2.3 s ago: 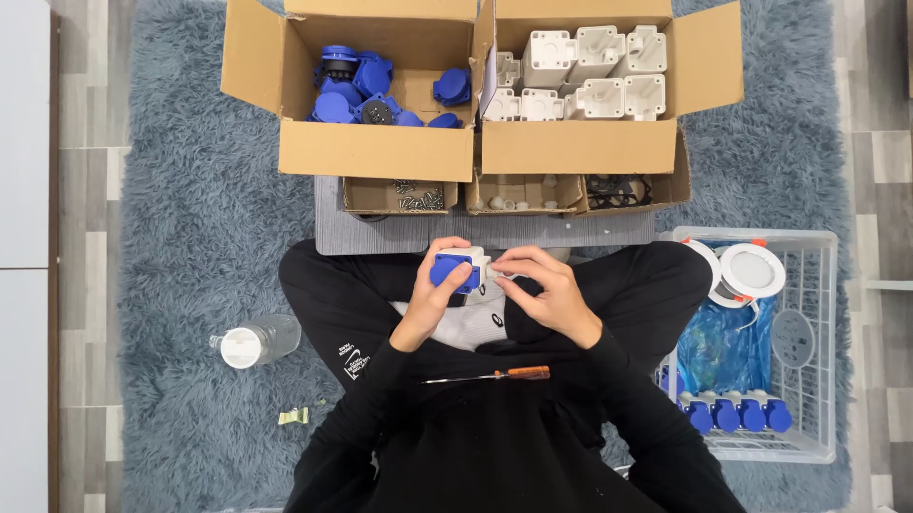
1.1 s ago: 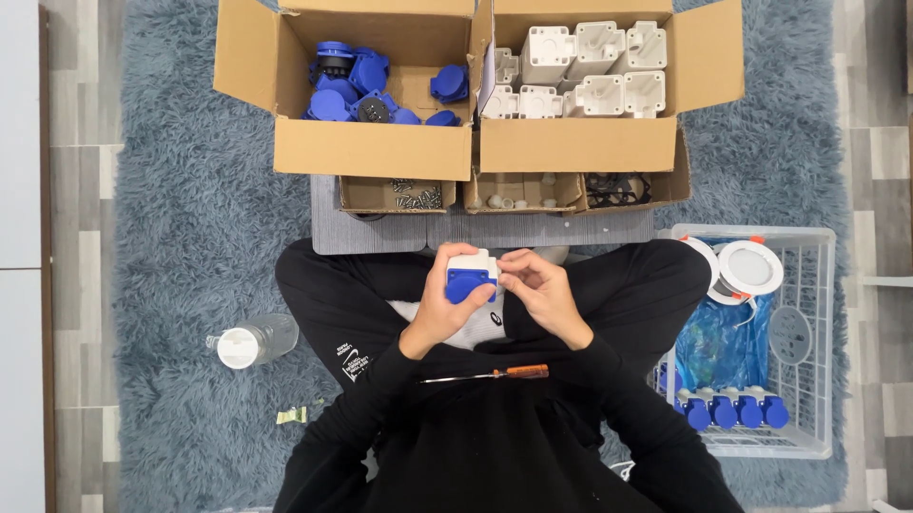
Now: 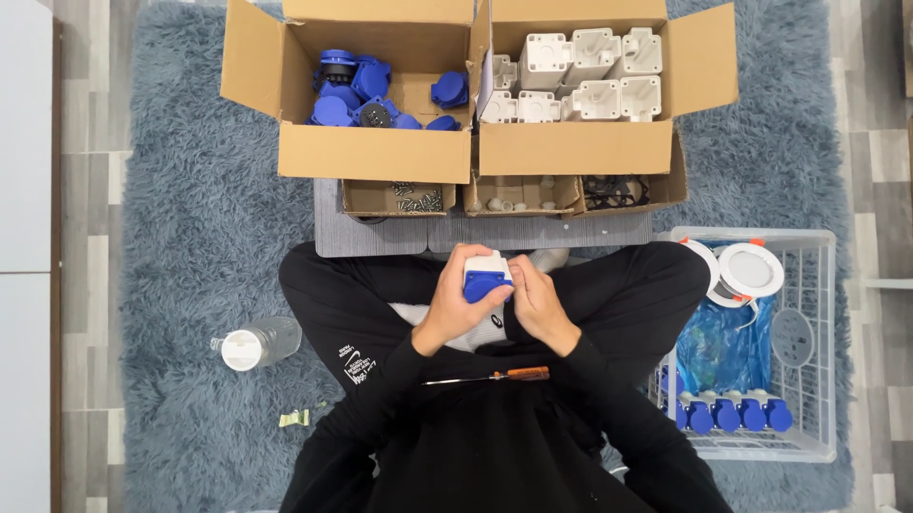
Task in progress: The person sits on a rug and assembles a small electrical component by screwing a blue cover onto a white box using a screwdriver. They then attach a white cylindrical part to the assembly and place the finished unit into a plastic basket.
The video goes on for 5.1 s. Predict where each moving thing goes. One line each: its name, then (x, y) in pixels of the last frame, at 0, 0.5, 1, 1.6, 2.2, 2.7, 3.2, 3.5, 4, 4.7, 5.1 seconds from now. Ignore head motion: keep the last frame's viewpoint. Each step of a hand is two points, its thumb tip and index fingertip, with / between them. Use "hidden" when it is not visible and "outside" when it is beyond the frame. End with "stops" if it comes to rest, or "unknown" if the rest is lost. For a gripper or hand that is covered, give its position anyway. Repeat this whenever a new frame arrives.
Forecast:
white socket box with blue cover: (486, 278) (477, 258) (490, 248) (489, 241) (492, 241) (488, 243) (491, 238) stops
orange-handled screwdriver: (495, 376) (495, 376) (498, 368) (548, 274) (499, 206) (473, 207) (492, 201) (509, 198) (523, 198) (537, 202) (543, 202)
left hand: (513, 291)/(491, 254) (498, 282)/(477, 235) (504, 267)/(489, 223) (506, 262)/(485, 221) (510, 261)/(488, 219) (505, 261)/(486, 221) (507, 258)/(485, 217) (506, 256)/(482, 217) (501, 254)/(470, 214) (428, 210)/(413, 183) (434, 209)/(433, 195)
right hand: (514, 267)/(502, 277) (516, 371)/(514, 375) (522, 379)/(522, 363) (587, 268)/(600, 243) (505, 217)/(530, 198) (472, 213)/(484, 189) (524, 203)/(544, 181) (554, 194)/(573, 178) (568, 194)/(588, 179) (595, 194)/(610, 179) (602, 195)/(617, 181)

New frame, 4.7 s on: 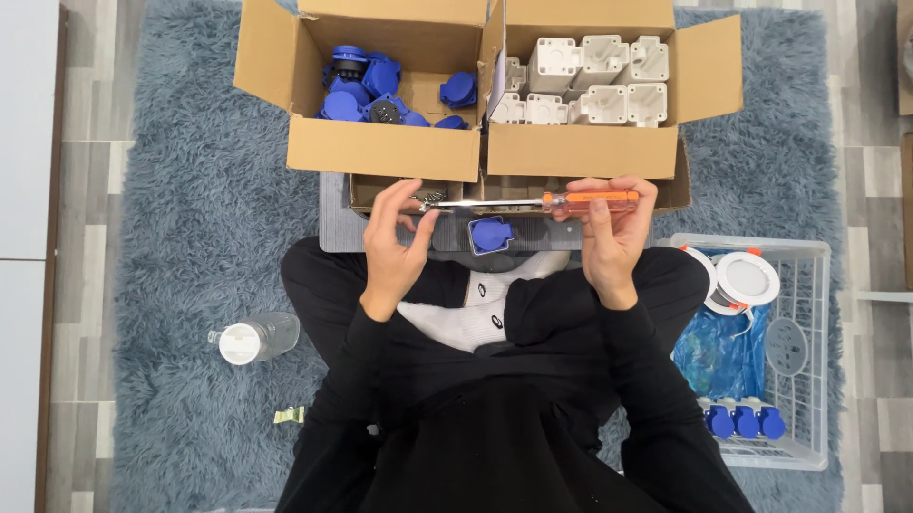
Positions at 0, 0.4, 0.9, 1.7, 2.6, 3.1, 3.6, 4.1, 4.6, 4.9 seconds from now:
orange-handled screwdriver: (545, 202) (549, 203) (557, 199) (554, 204) (570, 208) (590, 197) (565, 176) (550, 176) (534, 177) (526, 182)
small metal screw: (427, 205) (433, 204) (439, 196) (441, 203) (456, 216) (487, 236) (502, 209) (498, 212) stops
left hand: (434, 208)/(420, 180) (440, 207)/(439, 193) (428, 192)/(433, 181) (439, 203)/(441, 200) (448, 219)/(453, 215) (490, 242)/(493, 216) (503, 252)/(492, 217) (499, 245)/(492, 224) stops
right hand: (600, 197)/(615, 183) (607, 198)/(622, 185) (615, 199)/(631, 185) (611, 202)/(627, 187) (627, 205)/(652, 178) (629, 186)/(690, 128) (587, 171)/(629, 120) (567, 174)/(592, 116) (544, 178)/(553, 124) (538, 183)/(538, 123)

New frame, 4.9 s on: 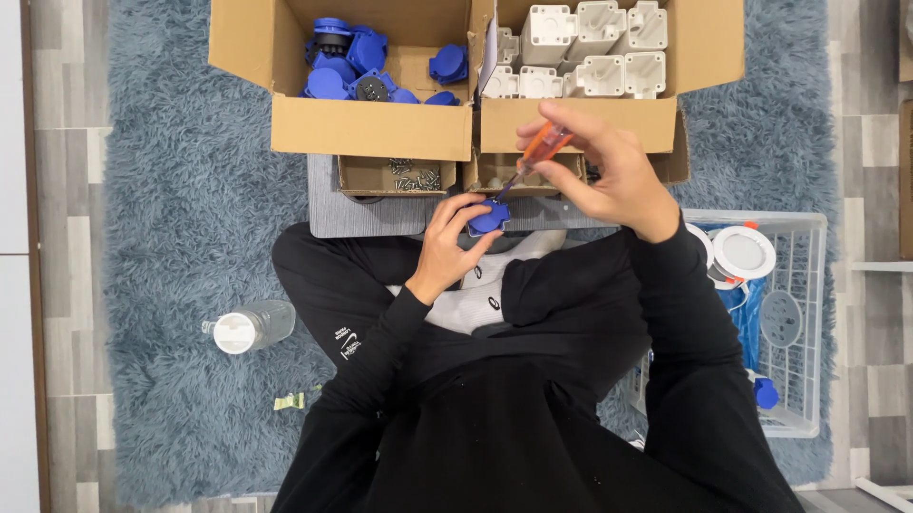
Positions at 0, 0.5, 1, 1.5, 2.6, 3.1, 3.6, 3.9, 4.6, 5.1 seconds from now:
orange-handled screwdriver: (526, 164) (527, 168) (529, 164) (519, 172) (526, 169) (520, 171) (521, 173) (520, 173) (527, 182) (508, 181)
right hand: (539, 165)/(540, 101) (529, 167)/(521, 109) (504, 159)/(518, 110) (525, 179)/(506, 130) (491, 167)/(514, 126) (515, 179)/(502, 132) (541, 185)/(511, 107) (506, 174)/(506, 120) (520, 172)/(532, 130) (537, 181)/(563, 156)

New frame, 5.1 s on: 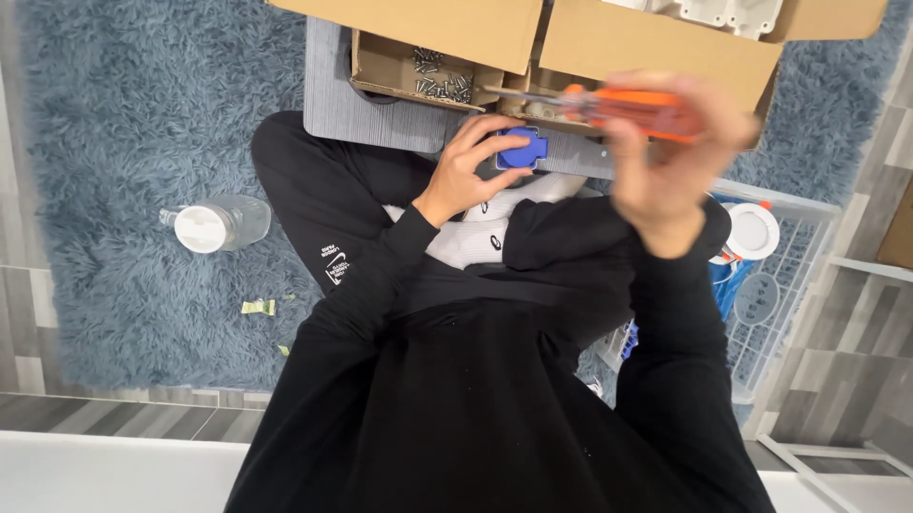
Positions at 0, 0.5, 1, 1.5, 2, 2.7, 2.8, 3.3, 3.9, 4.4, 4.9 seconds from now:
orange-handled screwdriver: (582, 103) (544, 91) (626, 133) (616, 150) (623, 163) (682, 168) (679, 166) (647, 158) (647, 162) (660, 151) (660, 154)
small metal screw: hidden hidden (474, 104) (475, 131) (483, 150) (550, 181) (567, 175) (562, 162) (562, 166) (561, 159) (563, 156)
left hand: (527, 172)/(525, 142) (527, 163)/(529, 133) (475, 128)/(458, 96) (477, 137)/(486, 120) (480, 152)/(489, 140) (549, 198)/(557, 155) (543, 197)/(554, 149) (538, 171)/(543, 135) (540, 164)/(540, 138) (537, 160)/(534, 132) (540, 168)/(533, 134)
right hand: (615, 110)/(678, 85) (542, 104)/(585, 70) (706, 152)/(740, 126) (702, 162)/(731, 141) (709, 173)/(739, 147) (720, 177)/(848, 134) (706, 176)/(829, 136) (666, 167)/(769, 117) (668, 173)/(768, 123) (682, 159)/(792, 121) (685, 158)/(802, 127)

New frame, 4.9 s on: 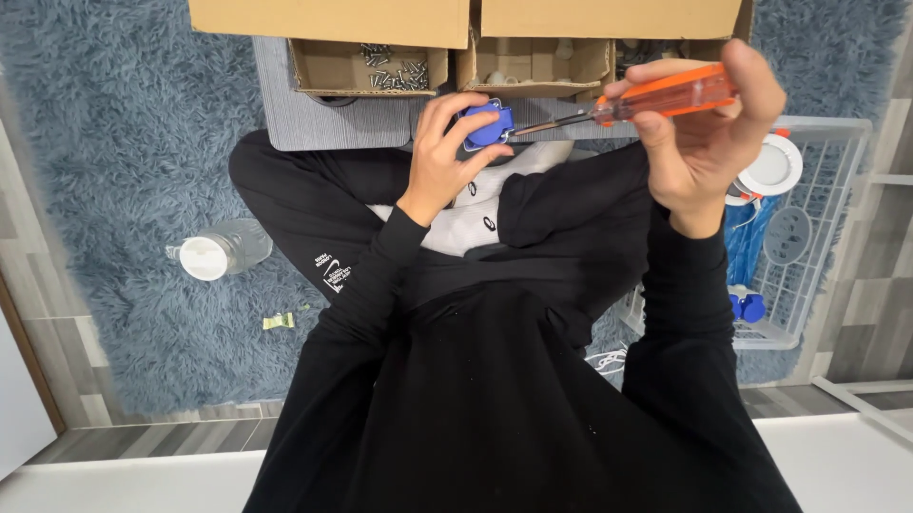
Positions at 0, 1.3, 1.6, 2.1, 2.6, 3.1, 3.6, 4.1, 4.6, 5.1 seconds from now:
white socket box with blue cover: (486, 127) (486, 122) (487, 122) (486, 120) (487, 118) (489, 116) (486, 118) (487, 111) stops
orange-handled screwdriver: (605, 113) (551, 112) (559, 111) (556, 109) (565, 149) (577, 166) (539, 161) (530, 157) (552, 133) (555, 152)
left hand: (513, 150)/(496, 117) (509, 139)/(499, 111) (508, 138)/(499, 110) (509, 137)/(499, 110) (507, 137)/(499, 107) (508, 135)/(500, 105) (503, 138)/(497, 110) (502, 131)/(501, 103) stops
right hand: (637, 111)/(736, 52) (552, 122)/(563, 55) (529, 101)/(575, 28) (551, 115)/(565, 58) (585, 143)/(572, 64) (549, 143)/(594, 83) (527, 151)/(535, 98) (563, 157)/(540, 64) (510, 106)/(543, 53) (534, 146)/(540, 91)

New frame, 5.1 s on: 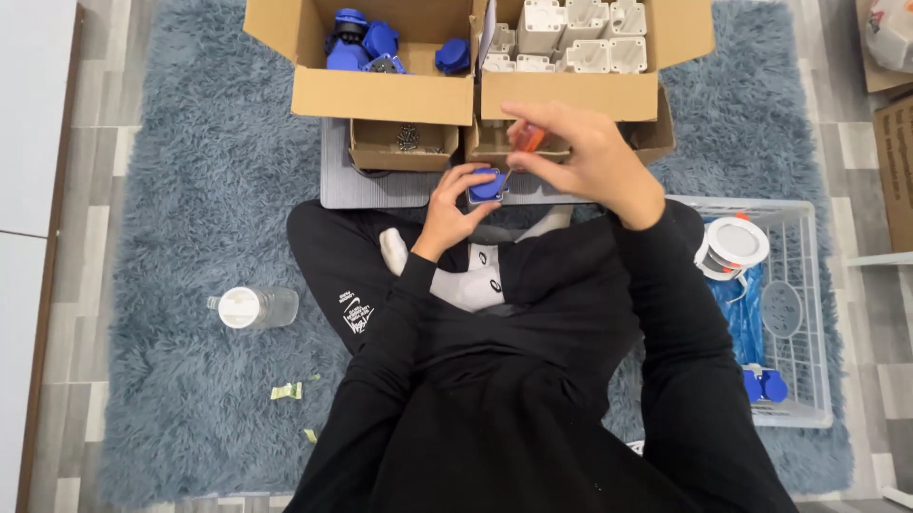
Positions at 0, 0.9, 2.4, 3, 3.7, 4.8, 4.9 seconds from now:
orange-handled screwdriver: (521, 151) (520, 143) (522, 121) (544, 124) (554, 126) (563, 163) (563, 163)
small metal screw: hidden hidden (440, 123) (439, 122) (445, 121) (460, 163) (460, 166)
left hand: (500, 204)/(495, 178) (498, 200)/(496, 171) (441, 137)/(430, 114) (436, 123)/(439, 116) (449, 126)/(444, 121) (456, 159)/(456, 158) (457, 161)/(458, 162)
right hand: (508, 155)/(503, 105) (513, 147)/(527, 91) (555, 125)/(586, 98) (584, 127)/(616, 105) (598, 131)/(634, 109) (606, 166)/(641, 138) (602, 164)/(640, 133)

